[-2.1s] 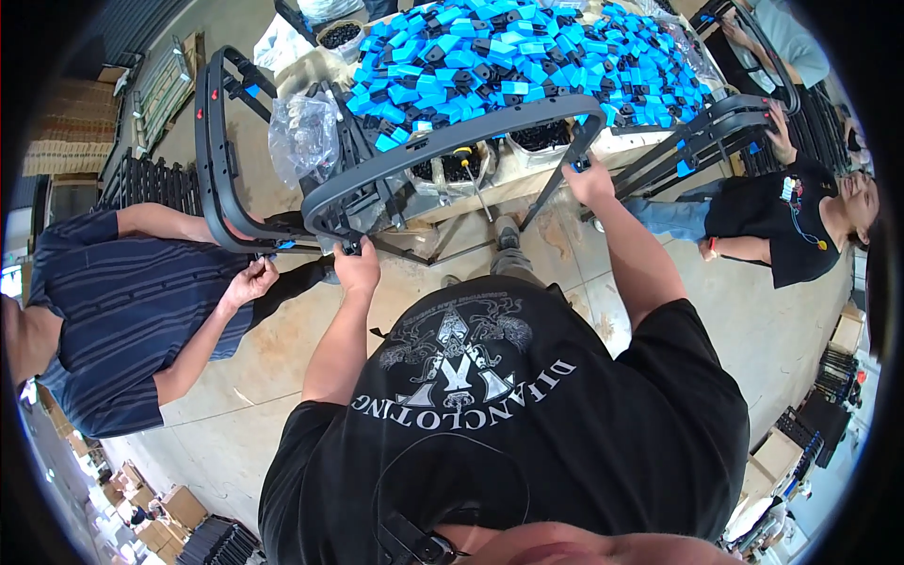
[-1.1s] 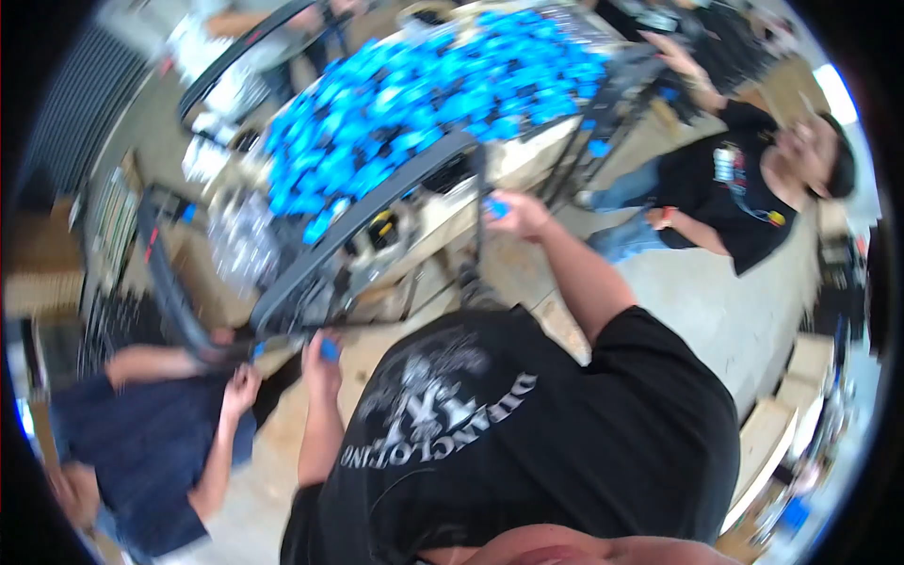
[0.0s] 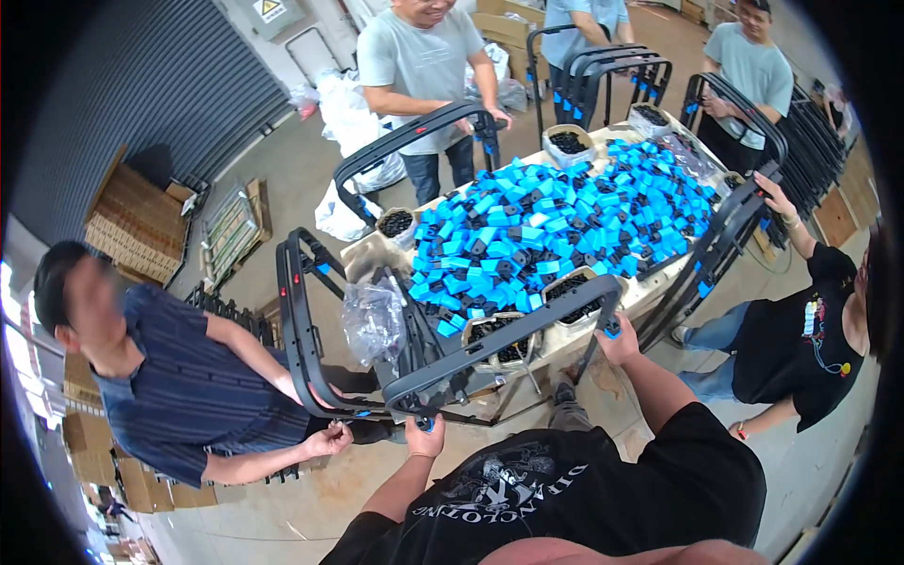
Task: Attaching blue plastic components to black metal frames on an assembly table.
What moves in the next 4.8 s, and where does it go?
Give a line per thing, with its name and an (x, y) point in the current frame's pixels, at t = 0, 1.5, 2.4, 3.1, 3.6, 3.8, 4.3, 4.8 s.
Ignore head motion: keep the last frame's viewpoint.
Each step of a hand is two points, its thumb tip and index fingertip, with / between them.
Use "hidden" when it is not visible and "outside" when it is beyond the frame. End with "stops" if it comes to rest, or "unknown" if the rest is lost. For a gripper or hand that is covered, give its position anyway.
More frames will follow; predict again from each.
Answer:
black metal frame with blue clips: (501, 339) (496, 317) stops
yellow and black T-handle driver: (517, 350) (550, 386) (645, 321) (635, 308) (632, 310) (632, 312) (629, 310) (645, 294)
metal ratchet wrench: hidden (491, 378) (575, 362) (605, 364) (615, 358) (614, 358) (605, 359) (586, 354)
left hand: (439, 418)/(423, 411) (490, 381)/(479, 377) (583, 367)/(582, 355) (617, 350)/(609, 335) (623, 346)/(616, 336) (624, 352)/(618, 341) (614, 359)/(598, 362) (596, 356)/(590, 363)
right hand: (598, 331)/(612, 316) (544, 393)/(551, 394) (638, 321)/(636, 322) (625, 301)/(620, 313) (623, 303)/(618, 313) (620, 305)/(615, 317) (618, 307)/(618, 327) (638, 290)/(630, 303)

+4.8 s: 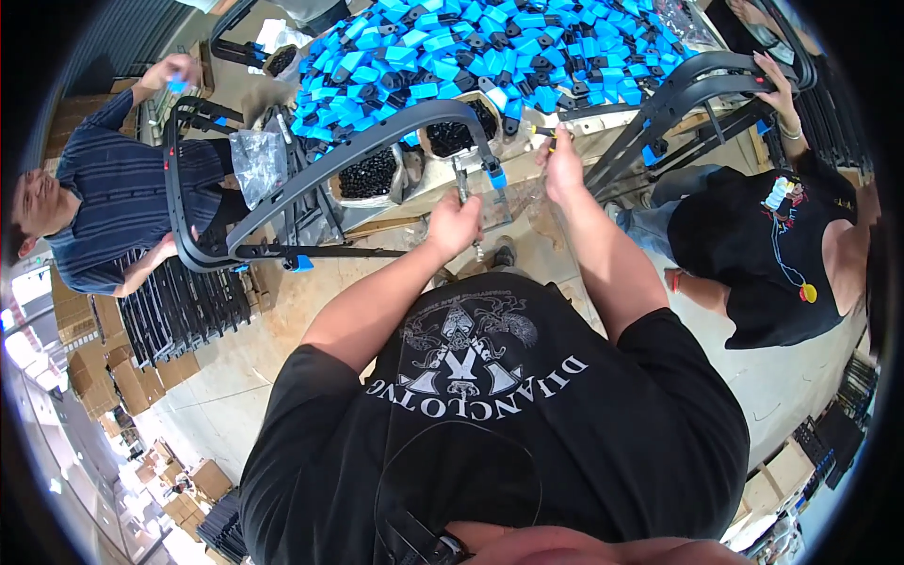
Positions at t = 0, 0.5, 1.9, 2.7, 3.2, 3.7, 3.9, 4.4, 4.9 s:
yellow and black T-handle driver: (554, 134) (419, 209) (282, 266) (282, 264) (285, 266) (268, 279) (289, 290) (346, 197) (353, 193)
metal ratchet wrench: (465, 195) (445, 226) (367, 284) (328, 255) (326, 269) (371, 257) (359, 271) (365, 205) hidden
left hand: (477, 199)/(471, 207) (443, 248)/(432, 234) (283, 257)/(284, 257) (287, 259)/(285, 257) (289, 256)/(281, 260) (275, 273)/(272, 273) (294, 290)/(286, 282) (344, 256)/(338, 248) (318, 287)/(312, 290)
right hand: (553, 128)/(541, 143) (433, 216)/(428, 212) (361, 295)/(370, 295) (327, 271)/(333, 257) (318, 279)/(330, 263) (361, 264)/(371, 255) (353, 279)/(351, 274) (355, 219)/(362, 216) (457, 206)/(471, 194)

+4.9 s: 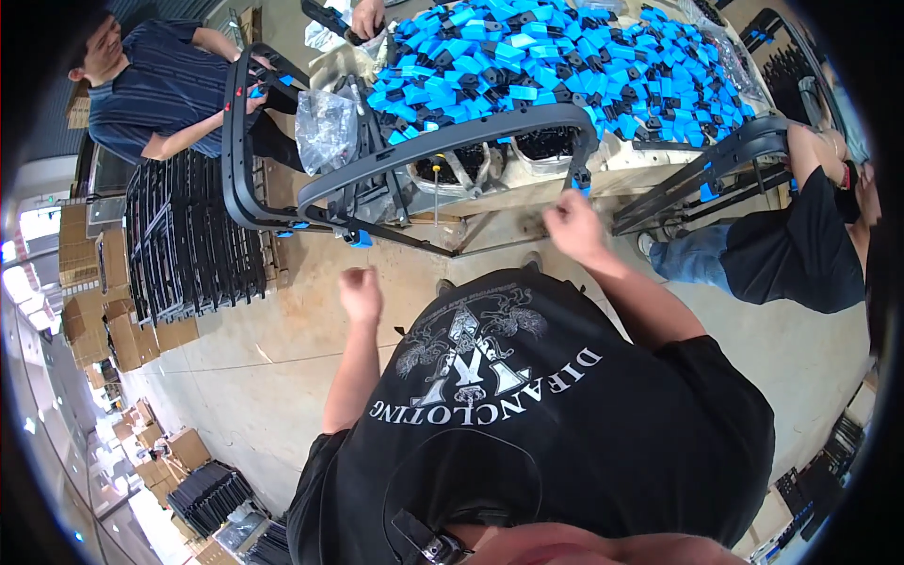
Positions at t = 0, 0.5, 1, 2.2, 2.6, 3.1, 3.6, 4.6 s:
black metal frame with blue clips: (441, 140) (457, 137) (448, 144) (451, 152) (447, 159) (452, 152) (451, 146) (418, 153)
left hand: (371, 268)/(362, 270) (368, 224)/(359, 232) (371, 241)/(359, 246) (370, 234)/(353, 234) (383, 245)/(371, 228) (378, 242)/(369, 231) (377, 241)/(366, 230) (336, 111)/(336, 106)
right hand: (539, 210)/(552, 201) (566, 179)/(586, 177) (564, 190)/(577, 198) (567, 208)/(583, 201) (564, 206)/(574, 190) (564, 200)/(576, 172) (563, 191)/(574, 172) (492, 96)/(520, 93)

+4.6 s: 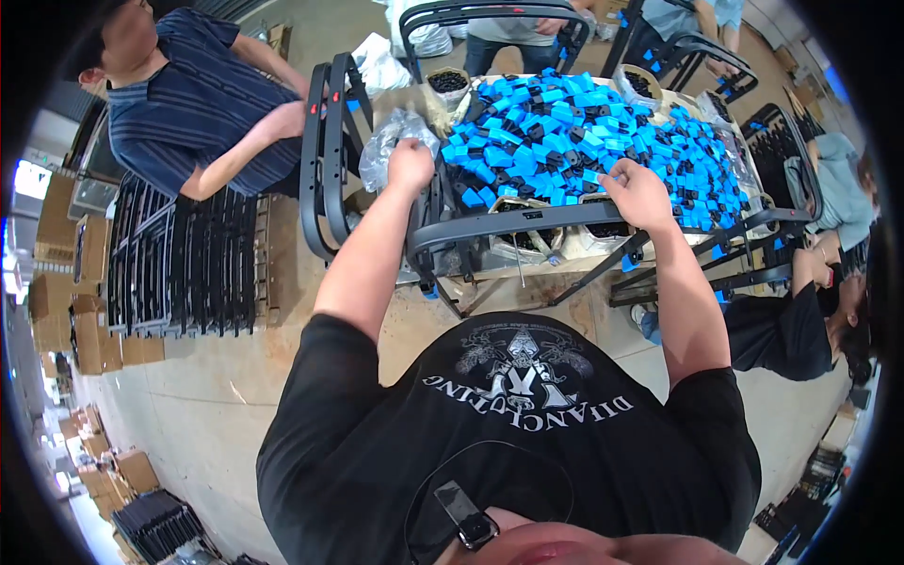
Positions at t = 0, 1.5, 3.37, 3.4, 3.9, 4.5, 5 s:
black metal frame with blue clips: (544, 218) (554, 210) (553, 209) (553, 209) (550, 210) (581, 273) (572, 257)
small red plastic insert: hidden (579, 212) (576, 216) (575, 216) (590, 337) stops
left hand: (420, 152)/(415, 148) (522, 214)/(511, 201) (522, 201)/(510, 203) (521, 202)/(508, 203) (493, 187)/(478, 186) (439, 282)/(426, 292) (430, 282)/(417, 294)

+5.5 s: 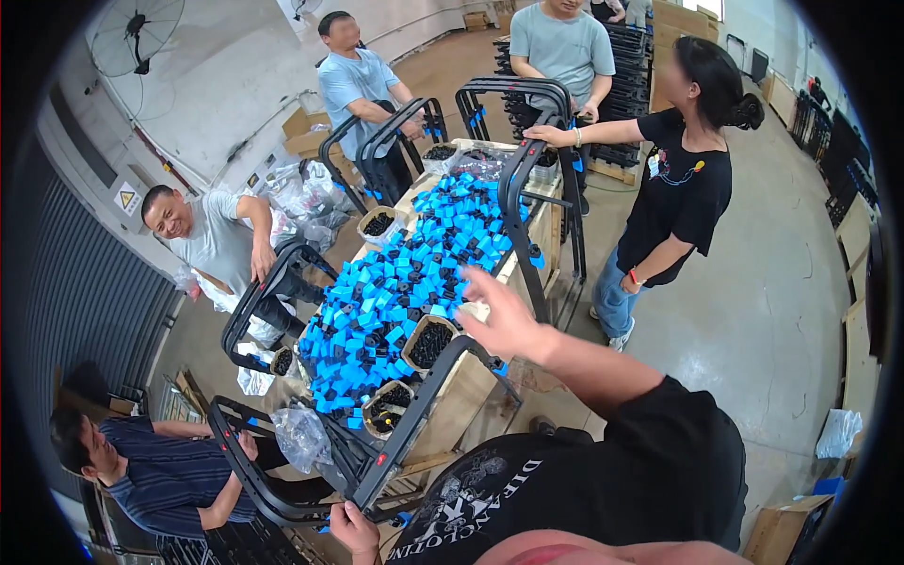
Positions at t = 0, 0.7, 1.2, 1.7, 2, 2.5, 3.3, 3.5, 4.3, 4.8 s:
black metal frame with blue clips: (417, 410) (422, 412) (436, 420) (435, 431) (428, 428) (489, 398) (564, 227) (558, 218) (582, 165) (563, 150)
small red plastic insert: (381, 459) (381, 459) (381, 459) (381, 459) (381, 459) (459, 422) (577, 214) (565, 211) (595, 149) (568, 144)
left hand: (345, 504)/(352, 514) (344, 506)/(352, 516) (354, 504)/(357, 511) (360, 507)/(363, 515) (355, 505)/(359, 512) (375, 490)/(385, 506) (520, 328)/(515, 321) (528, 308)/(523, 300) (566, 215)/(561, 213) (546, 201)/(541, 202)
right hand: (458, 314)/(463, 271) (430, 364)/(446, 360) (457, 362)/(477, 363) (464, 361)/(481, 367) (470, 353)/(479, 361) (534, 314)/(542, 327) (600, 161)/(596, 159) (621, 258)/(622, 249) (671, 390)/(675, 395) (682, 415)/(684, 420)

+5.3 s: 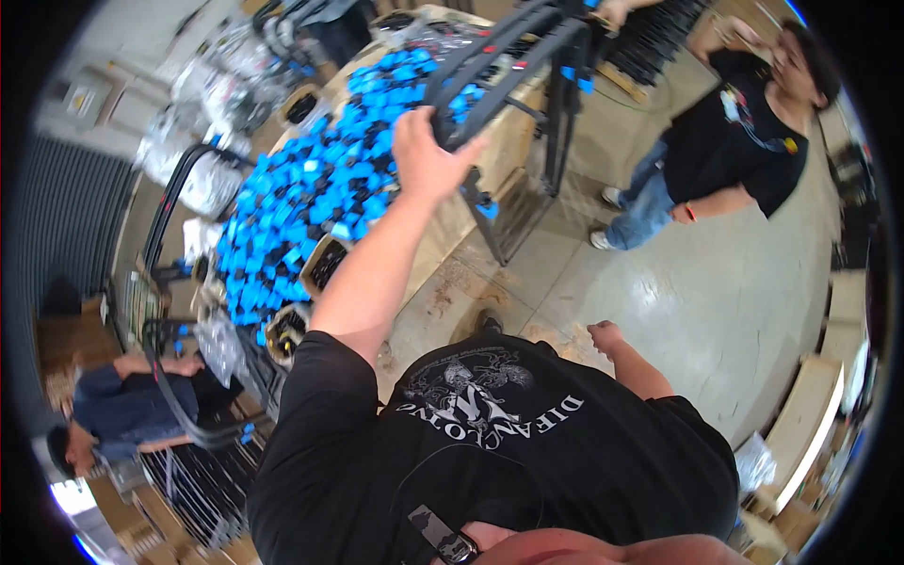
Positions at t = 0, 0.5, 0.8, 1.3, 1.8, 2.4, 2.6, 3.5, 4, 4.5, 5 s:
black metal frame with blue clips: (508, 78) (454, 208) (454, 208) hidden hidden hidden hidden hidden hidden hidden hidden
bare black metal frame: hidden hidden hidden hidden hidden (154, 461) (154, 461) (154, 461) (154, 461) (154, 462) (129, 485)
left hand: (478, 150)/(433, 118) (379, 474)/(382, 476) (392, 507)/(401, 508) (407, 512)/(410, 509) (373, 555)/(379, 554) outside outside outside (224, 548)/(227, 548) outside (236, 555)/(238, 555)
right hand: (587, 327)/(592, 333) (521, 302)/(524, 294) (447, 344)/(449, 334) (294, 485)/(297, 480) (282, 527)/(283, 522) (291, 527)/(290, 519) (290, 530)/(290, 523) (248, 547)/(250, 545) (178, 494)/(177, 489) (171, 473)/(166, 466) (122, 501)/(117, 493)

